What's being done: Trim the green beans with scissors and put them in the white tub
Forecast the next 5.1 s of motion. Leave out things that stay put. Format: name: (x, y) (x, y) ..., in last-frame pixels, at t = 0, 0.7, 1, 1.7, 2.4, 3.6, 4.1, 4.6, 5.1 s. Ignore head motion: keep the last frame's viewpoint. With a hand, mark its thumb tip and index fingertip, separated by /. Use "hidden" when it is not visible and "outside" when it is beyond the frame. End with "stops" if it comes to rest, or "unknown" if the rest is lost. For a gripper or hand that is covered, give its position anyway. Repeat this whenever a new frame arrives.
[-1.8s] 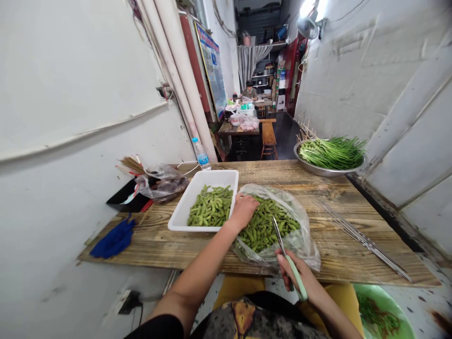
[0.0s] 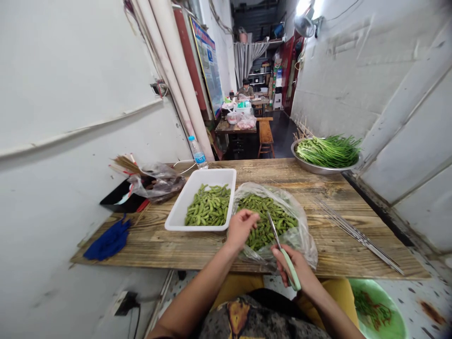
left hand: (255, 213)/(253, 215) (237, 207)/(239, 212) (238, 209)/(239, 217) (265, 226)/(265, 226) (229, 201)/(228, 197) (264, 226)/(265, 229) (266, 227)/(263, 231) (266, 222)/(261, 225) (226, 204)/(221, 194)
right hand: (273, 250)/(271, 252) (272, 255)/(270, 258) (271, 257)/(269, 258) (271, 252)/(269, 255) (273, 251)/(268, 251) (270, 252)/(268, 251) (270, 252)/(270, 256) (272, 248)/(272, 262) (276, 248)/(271, 251)

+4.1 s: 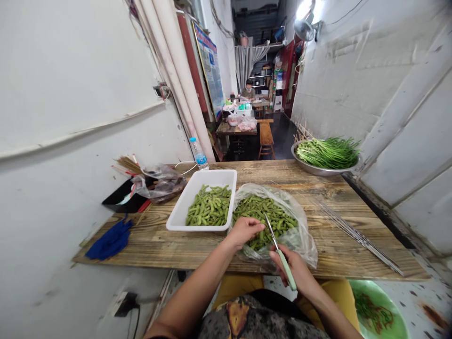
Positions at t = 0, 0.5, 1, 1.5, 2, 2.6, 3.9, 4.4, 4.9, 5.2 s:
green bean pod: hidden hidden hidden hidden (249, 228) (263, 233) hidden hidden hidden hidden
left hand: (266, 227)/(263, 231) (266, 222)/(261, 226) (227, 204)/(222, 194) (257, 234)/(256, 232) (251, 229)/(252, 229) (266, 233)/(263, 232) (226, 206)/(223, 199) (264, 254)/(262, 253) (263, 234)/(261, 244) (264, 234)/(262, 245)

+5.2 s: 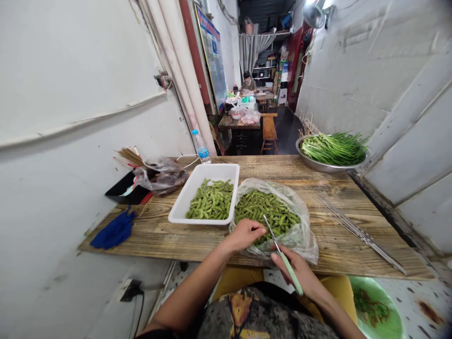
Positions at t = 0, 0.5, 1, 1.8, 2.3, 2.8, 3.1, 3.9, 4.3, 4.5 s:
green-handled scissors: (281, 253) (283, 253) (284, 251) (294, 249) (286, 252) (296, 251) (288, 255) (285, 252) stops
left hand: (267, 230)/(264, 240) (265, 222)/(260, 220) (272, 227)/(265, 230) (276, 238)/(277, 236) (258, 218)/(261, 217) (277, 228)/(277, 230) (269, 224)/(272, 223) (269, 229)/(274, 227) (267, 218)/(266, 216) (267, 219)/(268, 216)
right hand: (272, 255)/(269, 253) (276, 251)/(270, 252) (275, 248)/(270, 252) (287, 244)/(280, 245) (278, 251)/(275, 250) (288, 249)/(284, 247) (280, 253)/(277, 252) (277, 253)/(274, 251) (277, 250)/(274, 246) (278, 252)/(273, 247)

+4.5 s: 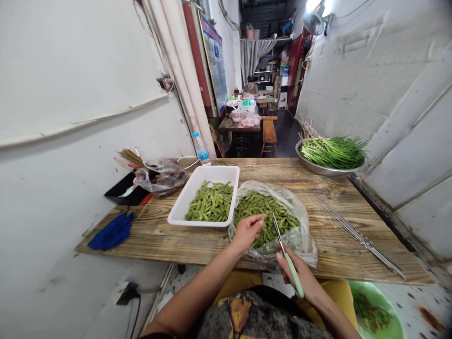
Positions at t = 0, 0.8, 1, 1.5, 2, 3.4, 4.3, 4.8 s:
green bean pod: (263, 218) (250, 213) (227, 206) hidden hidden hidden hidden hidden
left hand: (266, 222)/(267, 219) (249, 214)/(250, 213) (237, 208)/(236, 205) (259, 239)/(258, 240) (266, 236)/(269, 236) (267, 224)/(262, 227) (254, 227)/(251, 228) (262, 229)/(261, 229)
right hand: (277, 255)/(273, 250) (275, 254)/(274, 253) (280, 257)/(276, 258) (281, 258)/(274, 259) (273, 260)/(271, 259) (274, 251)/(269, 251) (276, 252)/(271, 248) (273, 255)/(270, 255)

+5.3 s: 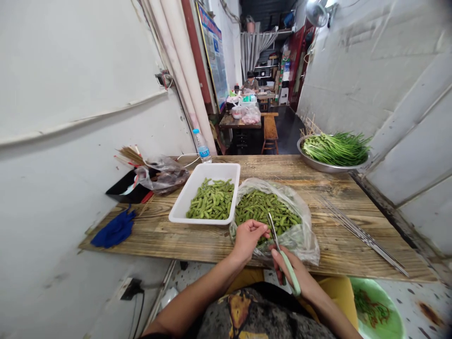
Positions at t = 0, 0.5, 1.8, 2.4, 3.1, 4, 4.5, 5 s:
green-handled scissors: (281, 252) (284, 252) (283, 257) (282, 257) (285, 255) (295, 253) (294, 254) (290, 253)
green bean pod: (267, 230) (260, 220) (263, 232) (264, 234) hidden hidden hidden hidden
left hand: (268, 225)/(266, 227) (262, 219)/(264, 218) (264, 232)/(257, 244) (265, 234)/(256, 246) (252, 219)/(249, 220) (265, 223)/(273, 221) (252, 206)/(256, 205) (264, 204)/(265, 203)
right hand: (272, 251)/(270, 255) (276, 250)/(271, 249) (275, 260)/(271, 254) (273, 258)/(270, 261) (277, 254)/(272, 251) (287, 251)/(284, 251) (286, 253)/(282, 251) (282, 252)/(277, 250)

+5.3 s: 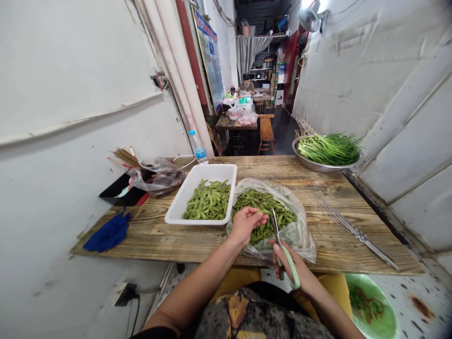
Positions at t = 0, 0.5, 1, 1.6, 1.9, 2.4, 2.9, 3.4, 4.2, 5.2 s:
left hand: (265, 213)/(260, 213) (269, 218)/(263, 219) (267, 225)/(266, 234) (259, 222)/(260, 225) (238, 202)/(242, 195) (255, 213)/(256, 211) (264, 226)/(265, 225) (269, 227)/(263, 224) (272, 224)/(260, 225) (255, 211)/(256, 213)

